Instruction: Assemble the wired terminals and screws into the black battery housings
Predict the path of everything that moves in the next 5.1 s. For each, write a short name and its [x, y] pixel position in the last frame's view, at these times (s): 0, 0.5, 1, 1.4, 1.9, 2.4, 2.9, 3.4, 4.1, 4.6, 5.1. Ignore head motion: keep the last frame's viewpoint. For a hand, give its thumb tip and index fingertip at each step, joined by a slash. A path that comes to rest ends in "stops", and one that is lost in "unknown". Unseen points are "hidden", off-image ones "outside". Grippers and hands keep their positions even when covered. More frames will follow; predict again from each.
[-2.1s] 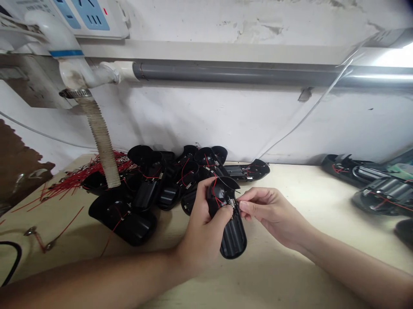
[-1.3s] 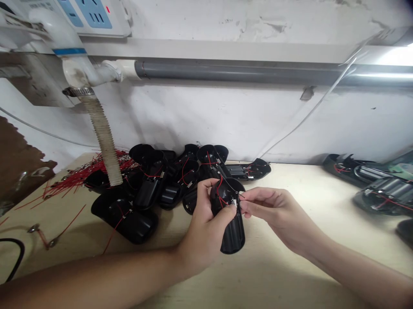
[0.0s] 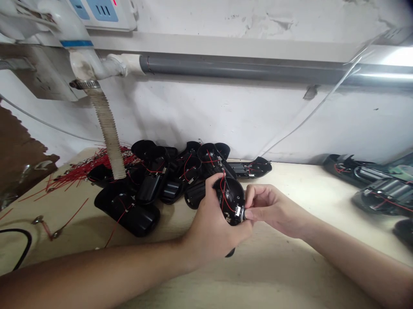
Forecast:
black battery housing with red wires: [230, 206] [230, 205] [232, 206] [233, 206] [238, 210] [238, 211] [234, 210] [233, 207] [246, 206] [237, 205] [222, 190]
left hand: [250, 218]/[228, 178] [245, 219]/[237, 190] [250, 224]/[243, 189] [246, 225]/[244, 190] [268, 235]/[250, 189] [257, 238]/[252, 201] [263, 232]/[239, 179] [242, 212]/[232, 177] [249, 226]/[243, 183] [249, 212]/[232, 173] outside
right hand: [246, 216]/[250, 210] [245, 217]/[246, 197] [245, 221]/[234, 177] [244, 221]/[235, 179] [247, 225]/[236, 183] [248, 231]/[236, 181] [247, 213]/[234, 174] [248, 204]/[238, 178] [251, 221]/[244, 194] [243, 200]/[237, 189] [225, 178]/[227, 170]

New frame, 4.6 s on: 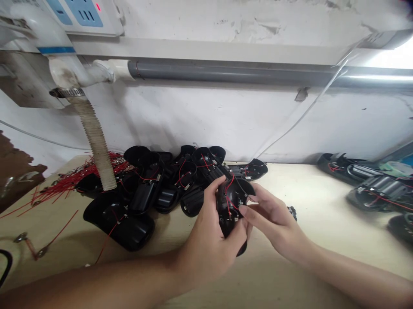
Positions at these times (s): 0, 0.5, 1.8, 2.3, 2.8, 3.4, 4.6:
black battery housing with red wires: [234, 211] [218, 196] [126, 239] stops
black battery housing with red wires: [347, 168] [347, 168] hidden [344, 169] [280, 175] [231, 214] [231, 231]
left hand: [246, 218]/[227, 179] outside [246, 247]/[242, 249] [249, 248]/[242, 248] [263, 247]/[236, 188] [232, 214]/[225, 181] [241, 226]/[236, 204]
right hand: [240, 206]/[233, 194] [220, 184]/[223, 176] unknown

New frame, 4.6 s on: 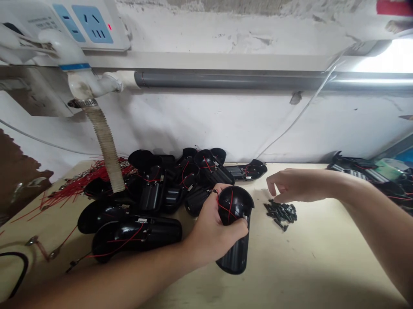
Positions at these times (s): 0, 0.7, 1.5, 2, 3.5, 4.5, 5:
black battery housing with red wires: [234, 228] [230, 217] [227, 215] [225, 214] [225, 213] [229, 210] [226, 210]
small black plastic piece: hidden [253, 195] [237, 198] [235, 196] hidden hidden hidden
left hand: [244, 222]/[238, 202] [236, 206]/[227, 188] [233, 199]/[224, 188] [230, 198]/[221, 189] [237, 210]/[230, 190] [252, 229]/[247, 204] [252, 231]/[251, 209]
right hand: [279, 199]/[276, 198] [257, 197]/[259, 198] [238, 206]/[240, 201] [236, 205]/[236, 198] [240, 210]/[225, 176] [244, 231]/[216, 185] [241, 229]/[215, 184]

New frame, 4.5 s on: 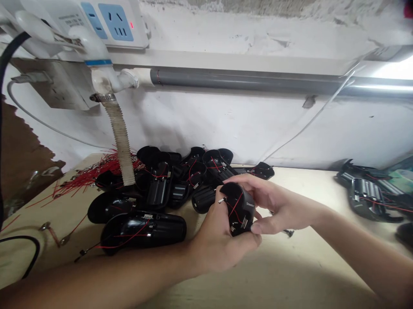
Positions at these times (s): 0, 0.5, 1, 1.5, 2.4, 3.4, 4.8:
black battery housing with red wires: [237, 210] [233, 210] [233, 207] [233, 207] [245, 200] [173, 208] [173, 208]
left hand: [259, 231]/[254, 206] [259, 233]/[259, 211] [260, 227]/[255, 202] [244, 210]/[230, 178] [251, 226]/[227, 180] [268, 264]/[259, 264] [269, 267]/[257, 263]
right hand: [251, 233]/[223, 185] [248, 230]/[223, 184] [247, 226]/[221, 181] [246, 207]/[226, 177] [254, 200]/[239, 180] [247, 178]/[235, 165] [345, 178]/[367, 177]

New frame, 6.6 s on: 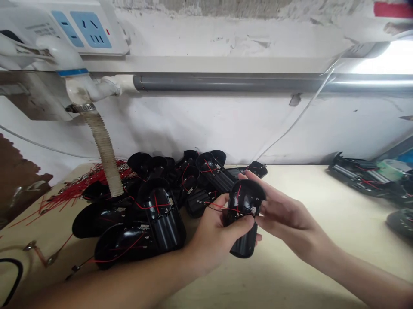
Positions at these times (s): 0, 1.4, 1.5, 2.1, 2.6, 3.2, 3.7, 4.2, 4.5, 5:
black battery housing with red wires: [245, 217] [232, 219] [231, 218] [232, 218] [233, 218] [235, 218] [236, 216] [235, 219] [234, 219] [240, 225]
small black plastic piece: hidden [261, 208] [256, 211] [247, 212] [248, 210] [248, 209] [248, 210] [249, 215] [251, 215] hidden
left hand: [261, 215]/[247, 204] [247, 208]/[234, 205] [246, 207]/[234, 204] [247, 206]/[236, 204] [244, 205]/[236, 202] [245, 204]/[236, 203] [246, 204]/[238, 202] [248, 208]/[233, 203] [250, 209]/[238, 206] [253, 219]/[254, 208]
right hand: [255, 215]/[246, 174] [263, 212]/[264, 215] [256, 215]/[256, 216] [248, 218]/[244, 215] [249, 214]/[257, 218] [252, 214]/[257, 219] [251, 212]/[255, 219] [253, 217]/[258, 221] [253, 218]/[262, 220] [254, 228]/[247, 185]

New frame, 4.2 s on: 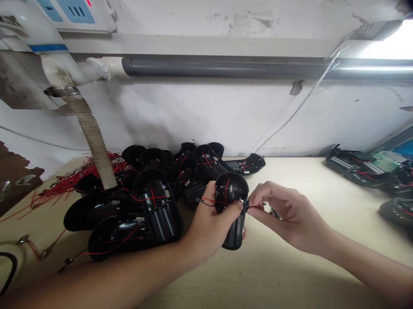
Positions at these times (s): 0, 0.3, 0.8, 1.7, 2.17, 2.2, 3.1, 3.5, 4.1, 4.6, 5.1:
black battery housing with red wires: [232, 210] [231, 211] [237, 216] [245, 214] [245, 217] [245, 216] [235, 205] stops
left hand: [245, 199]/[231, 195] [247, 201]/[235, 198] [251, 210]/[251, 200] [261, 240]/[250, 210] [255, 245]/[250, 212] [255, 245]/[250, 212] [246, 219]/[231, 177] [246, 219]/[241, 192] [243, 214]/[237, 189] [248, 210]/[236, 179] [245, 218]/[230, 176]
right hand: [250, 209]/[255, 212] [251, 209]/[259, 211] [251, 219]/[244, 176] [259, 241]/[236, 183] [257, 244]/[238, 185] [257, 244]/[238, 185] [247, 210]/[249, 220] [248, 212]/[254, 224] [243, 207]/[248, 222] [248, 211]/[239, 203] [243, 212]/[236, 207]

